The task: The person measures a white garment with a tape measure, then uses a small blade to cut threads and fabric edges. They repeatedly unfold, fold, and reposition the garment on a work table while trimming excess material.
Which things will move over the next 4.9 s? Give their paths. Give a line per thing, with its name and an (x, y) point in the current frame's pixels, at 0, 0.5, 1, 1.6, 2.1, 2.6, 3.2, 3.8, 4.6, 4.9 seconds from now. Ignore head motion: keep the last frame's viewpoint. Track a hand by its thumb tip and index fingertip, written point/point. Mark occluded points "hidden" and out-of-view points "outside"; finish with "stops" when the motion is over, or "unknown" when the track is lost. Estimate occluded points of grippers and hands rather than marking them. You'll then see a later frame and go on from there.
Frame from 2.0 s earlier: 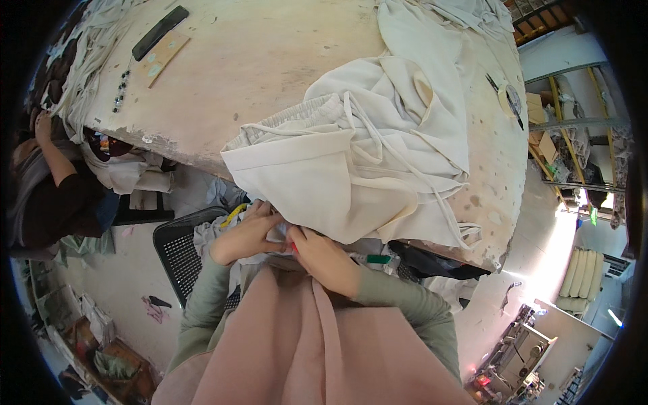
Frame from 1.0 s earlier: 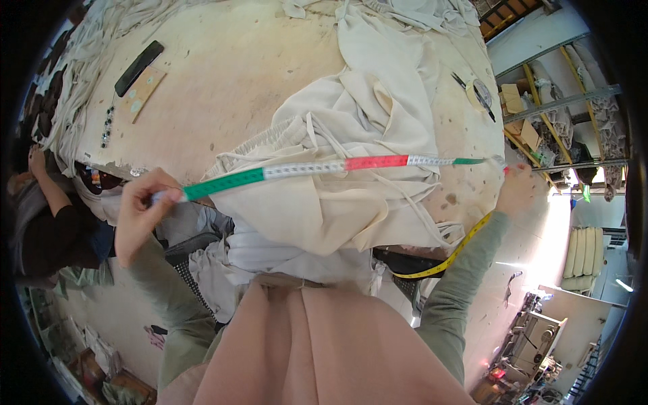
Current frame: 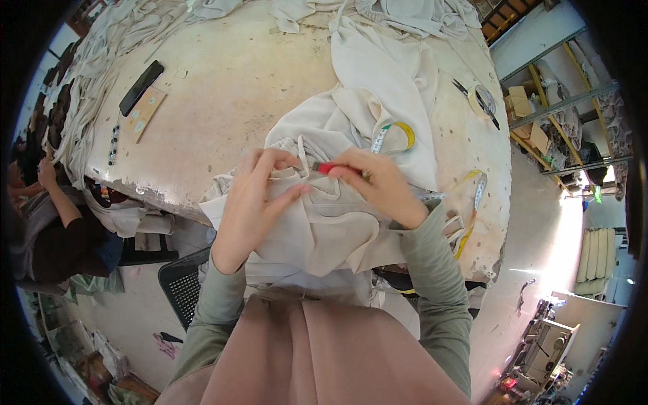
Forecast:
white garment with straps: (339, 192) (334, 157) (334, 157) (334, 157) (335, 158) (331, 173) (336, 185) (336, 179) (337, 187) (340, 184)
multicolored tape measure: (383, 137) (379, 146) (377, 146) (377, 146) (376, 147) (341, 250) (328, 307) stops
left hand: (305, 183)/(292, 176) (298, 191)/(291, 181) (301, 194)/(295, 185) (301, 194)/(297, 184) (307, 208)/(302, 183) (260, 270)/(255, 255) (202, 224)/(198, 211) (247, 222)/(238, 203) (211, 188)/(215, 180) (197, 191)/(197, 188)
right hand: (335, 176)/(332, 166) (326, 199)/(322, 190) (327, 199)/(321, 189) (330, 197)/(322, 188) (330, 201)/(319, 192) (341, 260)/(338, 238) (366, 246)/(369, 223) (354, 239)/(352, 224) (442, 193)/(443, 184) (453, 204)/(449, 197)

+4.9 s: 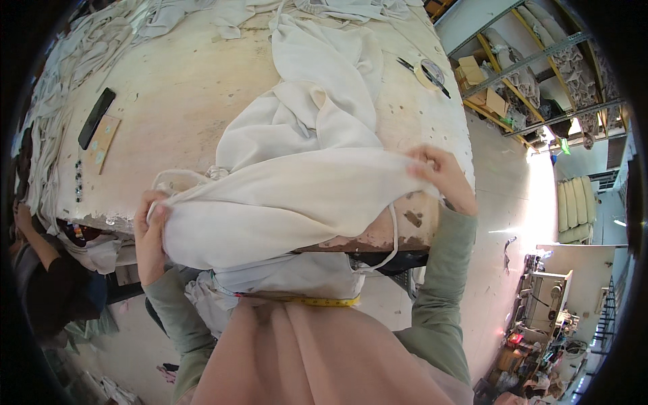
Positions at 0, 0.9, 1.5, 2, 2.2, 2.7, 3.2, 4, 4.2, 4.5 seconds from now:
white garment with straps: (299, 177) (264, 187) (280, 185) (302, 162) (297, 166) (279, 141) (282, 139) (278, 149) (290, 149) (299, 137)
left hand: (163, 210)/(163, 207) (137, 252)/(123, 247) (148, 201)/(144, 206) (162, 198)/(156, 201) (161, 201)/(153, 200) (119, 137)/(119, 120) (158, 212)/(159, 204) (152, 226)/(153, 217) (98, 220)/(101, 208) (240, 187)/(241, 169)
right hand: (413, 175)/(408, 170) (376, 166)/(374, 159) (436, 150)/(432, 148) (393, 153)/(383, 155) (375, 171)/(372, 161) (443, 143)/(442, 128) (406, 206)/(405, 201) (371, 211)/(380, 206) (374, 206)/(377, 200) (372, 190)/(371, 186)

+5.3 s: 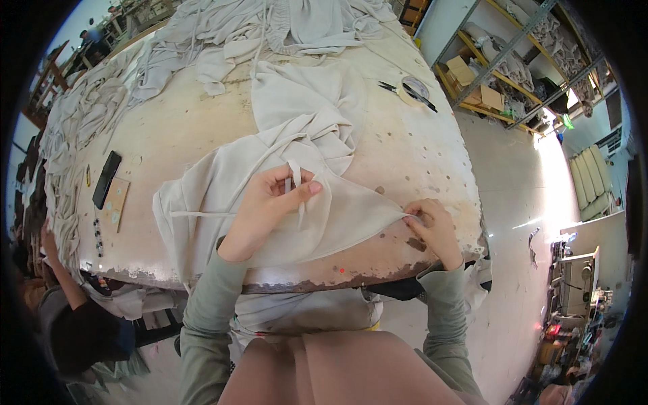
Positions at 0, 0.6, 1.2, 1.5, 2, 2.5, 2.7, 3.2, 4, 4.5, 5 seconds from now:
white garment with straps: (273, 162) (288, 191) (273, 150) (269, 153) (272, 176) (283, 163) (278, 175) (268, 173) (273, 188) (258, 154) (262, 155)
black thread snips: (389, 87) (389, 87) (389, 87) (389, 87) (389, 87) (389, 87) (389, 87) (389, 87) (392, 68) (331, 164) (324, 172)
roll of masking tape: (412, 91) (412, 91) (412, 91) (412, 91) (412, 91) (413, 87) (409, 91) (399, 115) (388, 118) stops
black pen: (421, 99) (421, 99) (421, 99) (421, 99) (421, 99) (414, 95) (410, 93) (396, 114) (380, 123) stops
left hand: (318, 186)/(315, 186) (295, 162)/(291, 165) (299, 167)/(304, 167) (299, 167)/(305, 168) (236, 140)/(241, 141) (269, 149)/(267, 145) (273, 152)/(271, 148) (265, 148)/(268, 148) (280, 160)/(284, 159) (285, 162)/(292, 161) (289, 167)/(298, 165)
right hand: (410, 218)/(410, 207) (311, 163)/(315, 165) (310, 177)/(312, 183) (313, 173)/(311, 183) (328, 179)/(331, 173) (414, 101)/(418, 92) (416, 106)/(419, 94) (413, 130)/(415, 123) (397, 78)/(399, 73) (318, 171)/(322, 150) (315, 180)/(316, 167)

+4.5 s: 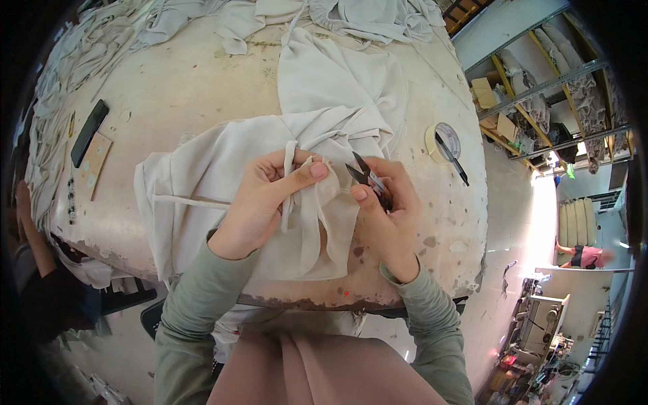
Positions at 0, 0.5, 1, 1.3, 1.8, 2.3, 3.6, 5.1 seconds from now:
black thread snips: (369, 179) (360, 187) (366, 187) (371, 185) (364, 188) (387, 190) (372, 205) (407, 165)
left hand: (318, 168)/(325, 167) (321, 174)/(331, 172) (325, 175)/(334, 177) (323, 173)/(330, 180) (320, 175)/(331, 184) (335, 187)/(335, 176) (312, 187)/(313, 187) (327, 170)/(327, 171)
right hand: (353, 186)/(360, 159) (347, 195)/(348, 177) (352, 193)/(361, 171) (353, 190)/(362, 170) (349, 194)/(355, 178) (350, 184)/(345, 181) (344, 204)/(350, 195) (387, 160)/(398, 146)

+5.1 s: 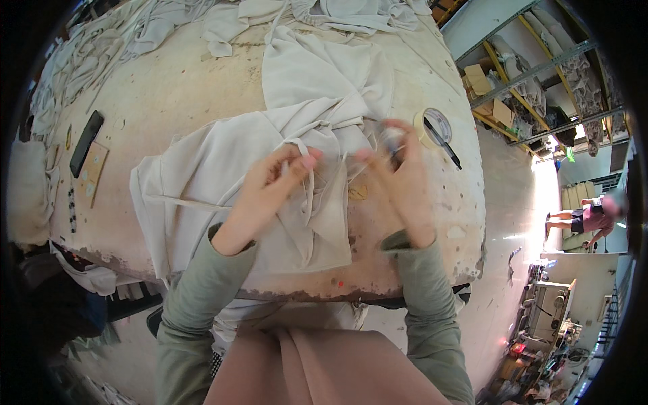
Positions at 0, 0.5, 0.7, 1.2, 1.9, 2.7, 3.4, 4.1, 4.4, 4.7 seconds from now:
white garment with straps: (278, 142) (270, 177) (270, 177) (270, 212) (271, 152) (268, 225) (255, 239) (282, 278) (295, 256) (306, 252)
black thread snips: (392, 150) (425, 128) (434, 122) (447, 106) stops
roll of masking tape: (432, 129) (432, 129) (432, 129) (432, 129) (437, 106) (442, 104) stops
left hand: (312, 161)/(314, 162) (241, 198)/(239, 201) (195, 261)/(184, 233) (166, 292)/(165, 280) (164, 198)/(153, 184) (160, 279)/(158, 246) (103, 244)/(116, 235) (347, 243)/(345, 235) (334, 227)/(331, 215) (271, 193)/(276, 180)
right hand: (374, 148)/(385, 134) (431, 127)/(440, 125) (428, 121)/(442, 116) (378, 203)/(371, 180) (427, 120)/(431, 105) (412, 260)/(419, 251) (361, 199)/(365, 186) (367, 263)/(360, 232) (408, 211)/(409, 188) (386, 245)/(382, 235)

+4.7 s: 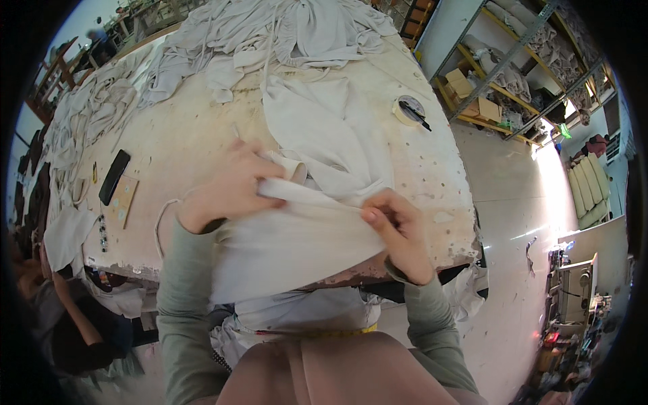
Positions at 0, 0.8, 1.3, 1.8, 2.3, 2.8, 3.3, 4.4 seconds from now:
white garment with straps: (299, 223) (306, 211) (299, 205) (301, 197) (286, 182) (323, 206) (293, 204) (322, 245)
left hand: (275, 194)/(277, 183) (317, 172)/(312, 184) (276, 150)/(269, 156) (233, 100)/(234, 115) (187, 75)/(197, 78) (289, 300)/(294, 283) (146, 195)/(153, 190) (97, 227)/(99, 206)
right hand: (361, 216)/(359, 211) (381, 212)/(382, 211) (384, 209)/(385, 203) (391, 202)/(390, 203) (391, 189)/(388, 188) (482, 197)/(474, 192) (396, 113)/(392, 110) (575, 212)/(578, 202)

